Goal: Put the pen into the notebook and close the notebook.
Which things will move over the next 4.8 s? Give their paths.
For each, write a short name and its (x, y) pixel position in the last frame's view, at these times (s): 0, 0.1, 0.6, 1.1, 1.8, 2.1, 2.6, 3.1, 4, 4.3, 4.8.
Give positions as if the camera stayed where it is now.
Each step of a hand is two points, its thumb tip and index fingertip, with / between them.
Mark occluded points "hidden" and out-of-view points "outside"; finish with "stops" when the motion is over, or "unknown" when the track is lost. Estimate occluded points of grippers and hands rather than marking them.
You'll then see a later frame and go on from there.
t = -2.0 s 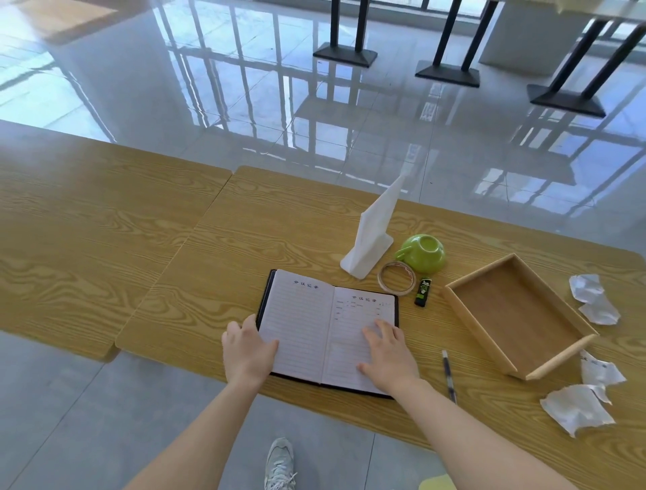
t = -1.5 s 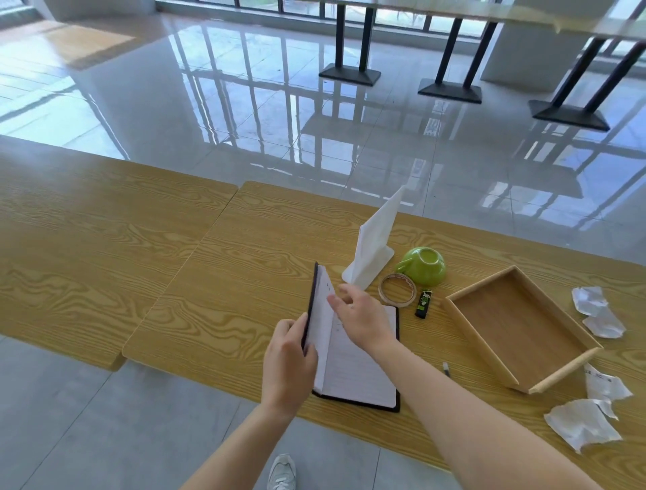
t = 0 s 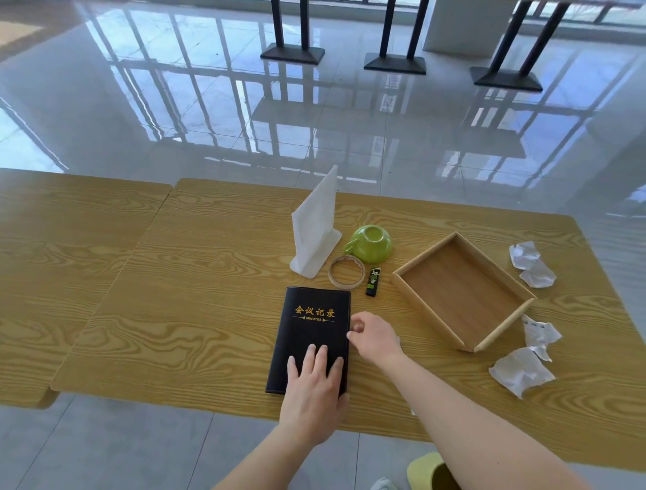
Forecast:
black notebook: (311, 338) (311, 339) (312, 340) (312, 340) (314, 339) (313, 345) (293, 342) (297, 340) (312, 335) (321, 340) (321, 341)
pen: hidden hidden (410, 376) (412, 376) (404, 368) (367, 355) (339, 357) (308, 359) hidden hidden hidden
left hand: (345, 390)/(336, 354) (345, 387)/(336, 351) (343, 370)/(334, 342) (355, 367)/(327, 333) (319, 344)/(321, 342) (277, 338)/(293, 326) (249, 339)/(269, 319) (257, 335)/(263, 307) (332, 356)/(333, 330) (339, 361)/(327, 338) (314, 351)/(283, 325)
right hand: (349, 330)/(351, 317) (351, 332)/(353, 318) (405, 350)/(406, 347) (399, 365)/(411, 364) (397, 361)/(397, 357) (364, 346)/(363, 342) (313, 339)/(306, 345) (307, 332)/(297, 328) (337, 318)/(339, 307) (348, 337)/(345, 324) (340, 340)/(362, 330)

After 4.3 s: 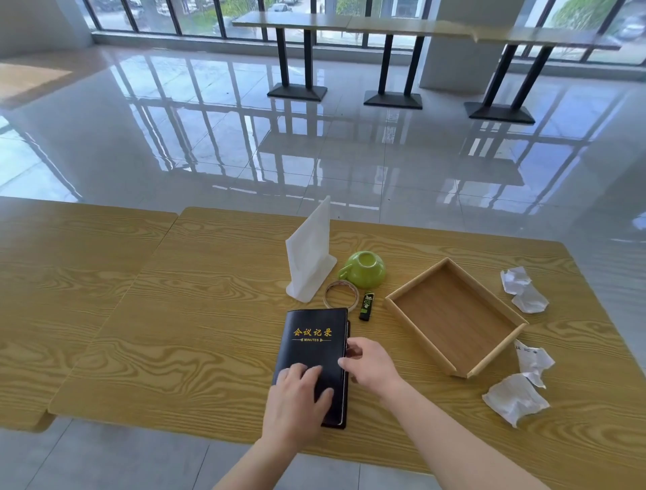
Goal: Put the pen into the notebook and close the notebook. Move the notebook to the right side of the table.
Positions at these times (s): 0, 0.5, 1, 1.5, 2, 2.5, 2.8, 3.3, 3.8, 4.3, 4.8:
black notebook: (313, 363) (314, 365) (318, 367) (342, 351) (412, 354) (519, 337) (580, 343) (610, 358) (582, 339) (575, 327) (570, 315)
left hand: (330, 384)/(319, 362) (306, 375)/(278, 349) (313, 375)/(281, 341) (332, 361)/(308, 314) (405, 362)/(380, 308) (525, 343)/(487, 298) (587, 349)/(551, 302) (617, 364)/(595, 350) (593, 360)/(580, 335) (589, 371)/(597, 341) (591, 360)/(593, 326)
right hand: (339, 360)/(337, 347) (332, 363)/(355, 354) (339, 370)/(348, 360) (363, 361)/(372, 352) (439, 369)/(446, 361) (557, 348)/(558, 341) (618, 355)/(619, 347) outside/(641, 359) (619, 350)/(628, 340) (604, 368)/(606, 345) (605, 350)/(602, 328)

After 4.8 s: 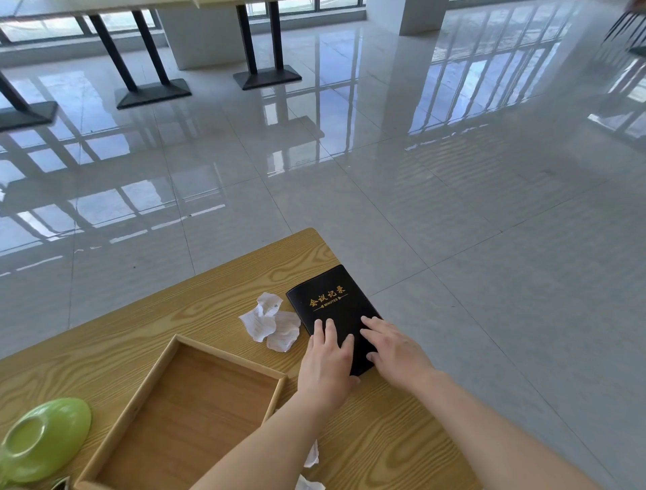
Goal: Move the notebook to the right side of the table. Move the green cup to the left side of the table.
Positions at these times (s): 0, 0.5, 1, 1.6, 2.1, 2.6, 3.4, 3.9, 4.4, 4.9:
green cup: (43, 438) (43, 438) (43, 438) (43, 438) (43, 438) (43, 437) (51, 432) (77, 418) (55, 421) (58, 419)
left hand: (358, 374)/(349, 330) (354, 367)/(346, 330) (283, 389)/(277, 347) outside/(42, 449) outside outside outside outside outside outside
right hand: (369, 348)/(360, 322) (368, 350)/(361, 322) (308, 363)/(302, 326) (117, 444)/(110, 397) (15, 471)/(10, 427) (46, 458)/(34, 397) (59, 406)/(34, 424) (58, 391)/(53, 387) (38, 417)/(67, 381) (32, 466)/(86, 429)

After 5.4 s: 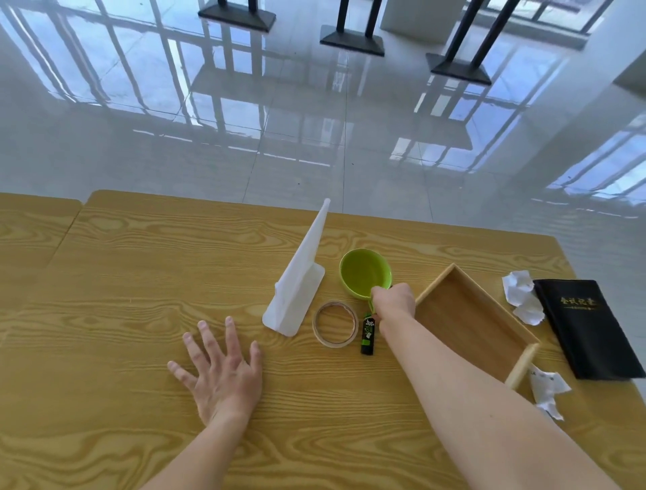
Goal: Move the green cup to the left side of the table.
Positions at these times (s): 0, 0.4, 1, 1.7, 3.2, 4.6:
green cup: (364, 273) (371, 280) (290, 361) (128, 388) (36, 392) outside
left hand: (252, 342)/(223, 321) (252, 342)/(224, 320) (161, 418)/(133, 390) (53, 450)/(33, 420) outside outside
right hand: (377, 291)/(383, 294) (391, 295)/(398, 293) (314, 371)/(317, 366) (150, 403)/(152, 391) (73, 384)/(72, 370) (14, 424)/(16, 411)

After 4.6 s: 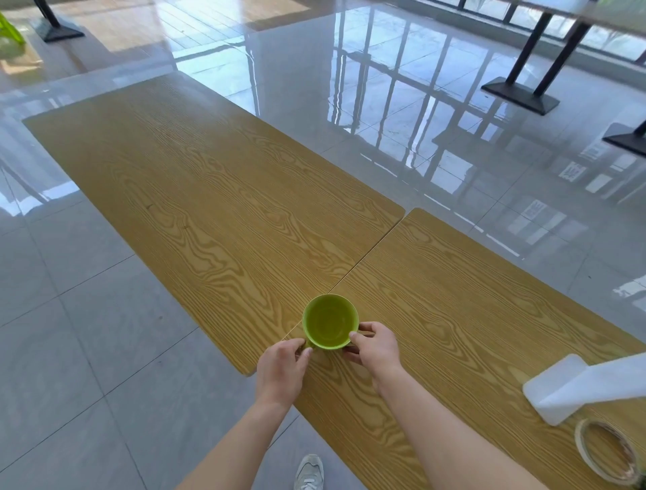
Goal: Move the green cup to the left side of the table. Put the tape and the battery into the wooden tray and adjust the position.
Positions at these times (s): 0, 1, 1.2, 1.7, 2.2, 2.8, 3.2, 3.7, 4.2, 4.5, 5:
green cup: (330, 321) (318, 316) stops
white sign stand: (585, 385) (585, 385) (585, 385) (585, 385) (585, 385) (602, 380) (606, 388) (563, 361) (502, 304) (486, 281) (477, 253)
wooden tray: outside outside outside outside outside outside outside outside (563, 425) (547, 401) (532, 376)
roll of tape: (608, 452) (608, 452) (608, 452) (608, 452) (608, 452) (608, 452) (608, 452) (566, 413) (506, 349) (491, 325) (481, 297)
black and green battery: outside outside outside outside outside outside outside (598, 444) (532, 371) (516, 344) (502, 315)
left hand: (309, 347)/(306, 354) (397, 341)/(391, 301) (436, 358)/(431, 313) (550, 415)/(546, 367) outside outside outside (620, 378)/outside (534, 304)/(557, 319) (510, 275)/(525, 283) (496, 241)/(516, 247)
right hand: (352, 334)/(354, 327) (433, 344)/(442, 328) (468, 365)/(479, 348) (580, 473)/(588, 460) outside outside outside (601, 487)/(604, 486) (531, 403)/(534, 402) (513, 371)/(516, 369) (497, 339)/(502, 337)

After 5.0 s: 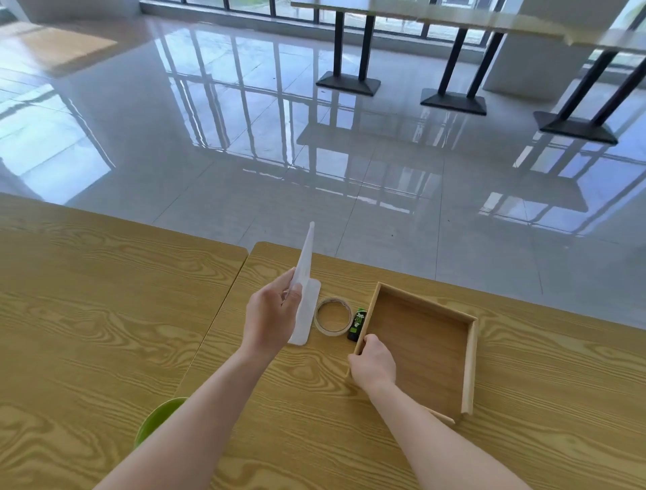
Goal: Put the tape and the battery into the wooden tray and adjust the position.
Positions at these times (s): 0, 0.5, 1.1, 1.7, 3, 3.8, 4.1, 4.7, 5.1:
white sign stand: (303, 284) (293, 276) (294, 276) (260, 258) (243, 255) stops
wooden tray: (416, 349) (412, 340) (405, 357) stops
roll of tape: (333, 315) (327, 309) (327, 309) (327, 309) (327, 309) (335, 312) (326, 312) (340, 305) (362, 312)
black and green battery: (356, 324) (350, 318) (350, 318) (350, 318) (350, 318) (344, 329) (354, 324) (375, 313) (373, 307)
left hand: (294, 282)/(311, 283) (284, 271)/(291, 255) (273, 282)/(275, 267) (230, 262)/(238, 257) (228, 295)/(223, 277) (333, 323)/(331, 288) (333, 327)/(324, 294) (350, 324)/(333, 281) (368, 329)/(351, 283)
right hand: (355, 354)/(360, 350) (345, 343)/(357, 330) (282, 227)/(300, 206) (253, 216)/(267, 200) (296, 246)/(302, 239) (340, 325)/(348, 301) (340, 322)/(347, 305) (368, 320)/(375, 304) (379, 302)/(380, 295)

